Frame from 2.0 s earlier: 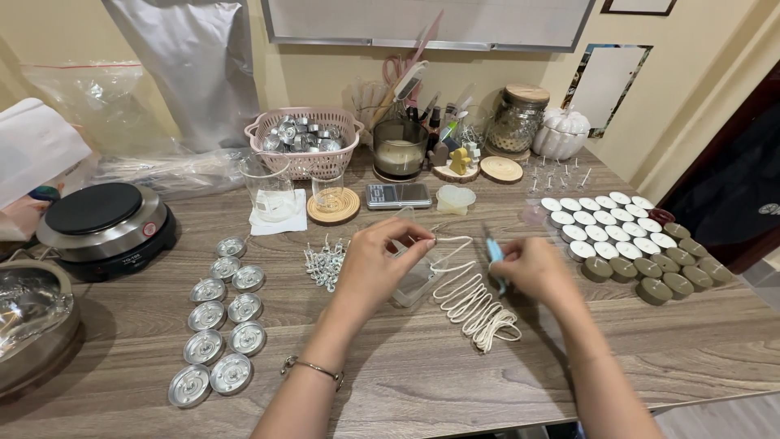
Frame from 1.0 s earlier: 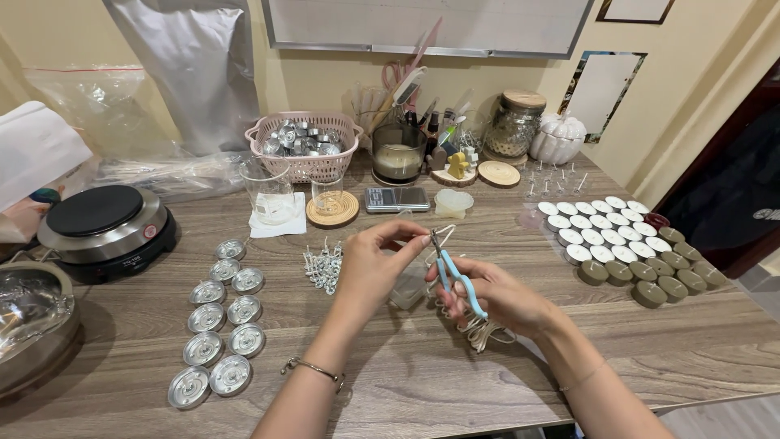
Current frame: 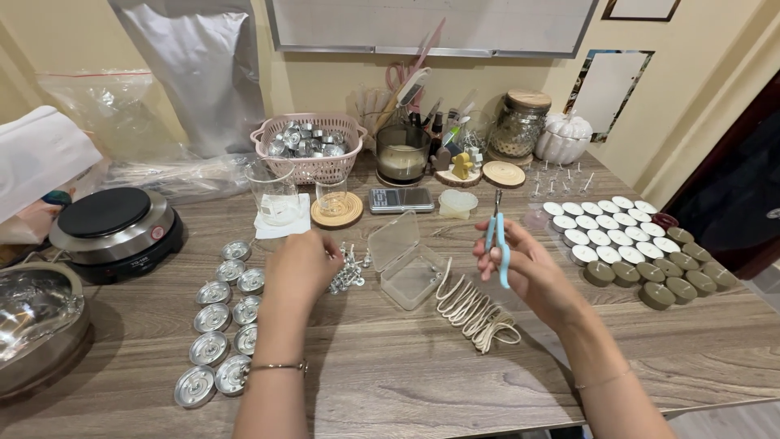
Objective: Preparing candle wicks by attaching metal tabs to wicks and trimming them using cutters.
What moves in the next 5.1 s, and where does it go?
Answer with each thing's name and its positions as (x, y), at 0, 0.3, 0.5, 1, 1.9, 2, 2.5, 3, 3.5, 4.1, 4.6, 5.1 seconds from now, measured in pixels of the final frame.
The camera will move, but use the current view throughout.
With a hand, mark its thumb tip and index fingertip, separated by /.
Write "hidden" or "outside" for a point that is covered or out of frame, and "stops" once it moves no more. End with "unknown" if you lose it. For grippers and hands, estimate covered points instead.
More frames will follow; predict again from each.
light blue handled cutters: (498, 238) (500, 241) (502, 252) (494, 268) (484, 257) stops
small metal wick tab: hidden hidden hidden hidden (426, 236) (427, 237) (430, 240) (438, 242) (444, 247) stops
left hand: (334, 257)/(334, 254) (351, 229)/(344, 229) (415, 244)/(409, 244) (416, 264)/(420, 269) (424, 241)/(425, 239) (423, 236)/(425, 237) (430, 241)/(432, 233) (441, 252)/(439, 238) (443, 257)/(443, 240) (440, 256)/(438, 231) stops
right hand: (487, 256)/(472, 231) (487, 261)/(506, 229) (492, 270)/(508, 244) (492, 278)/(475, 233) (459, 245)/(456, 244) (454, 242)/(452, 240) (480, 238)/(480, 237) (462, 243)/(463, 241) (454, 250)/(453, 244) (445, 256)/(448, 248) (454, 247)/(455, 251) (449, 252)/(445, 250)

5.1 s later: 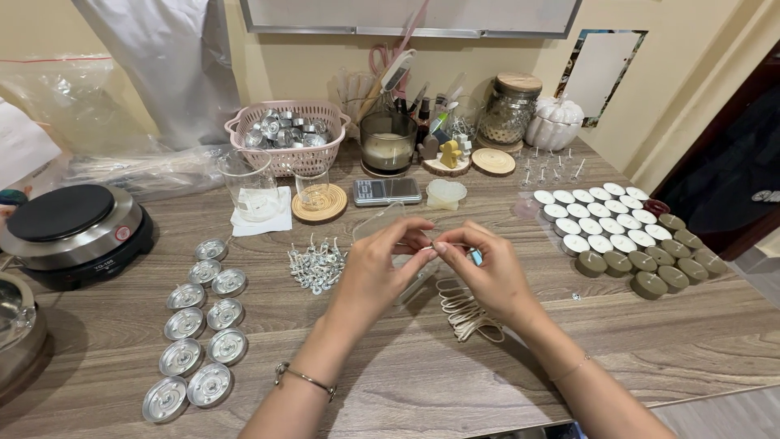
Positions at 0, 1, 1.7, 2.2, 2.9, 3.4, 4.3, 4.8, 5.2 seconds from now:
light blue handled cutters: (475, 256) (475, 256) (483, 262) (489, 231) (439, 266) (454, 259) (515, 201) (614, 246) (563, 258)
small metal wick tab: (433, 245) (437, 242) (427, 234) (415, 227) (419, 226) hidden hidden hidden hidden
left hand: (435, 256)/(433, 228) (433, 253)/(433, 239) (422, 243)/(422, 238) (410, 238)/(410, 232) (411, 234)/(413, 226) (394, 221)/(395, 214) (491, 251)/(473, 252) (579, 290)/(580, 291) (545, 301)/(547, 302)
right hand: (439, 248)/(435, 246) (445, 248)/(440, 242) (489, 277)/(493, 264) (481, 254)/(467, 229) (441, 281)/(419, 271) (450, 272)/(419, 261) (509, 215)/(520, 184) (612, 259)/(616, 232) (569, 282)/(573, 256)

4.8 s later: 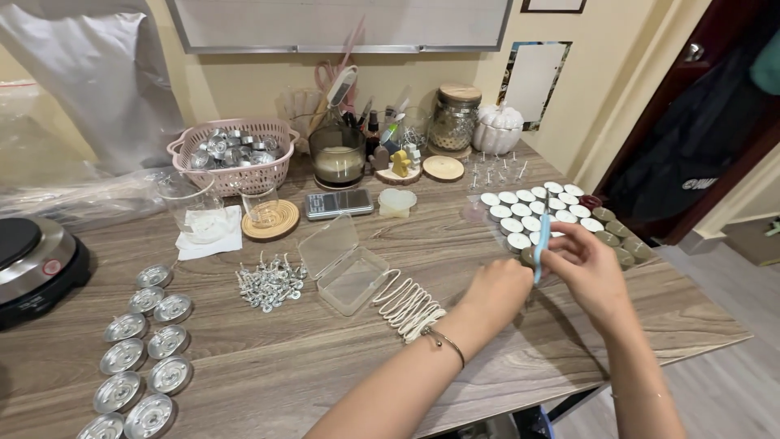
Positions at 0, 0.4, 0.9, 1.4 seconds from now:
light blue handled cutters: (542, 240) (502, 255) (467, 273) hidden
coiled white wick string: (408, 307) (408, 307) (408, 307) (390, 311)
left hand: (518, 285)/(519, 285) (488, 298)/(490, 299) (401, 234)/(401, 232) (336, 234)/(350, 233)
right hand: (541, 253)/(545, 228) (509, 278)/(512, 253) (475, 282)/(471, 264) (387, 273)/(389, 259)

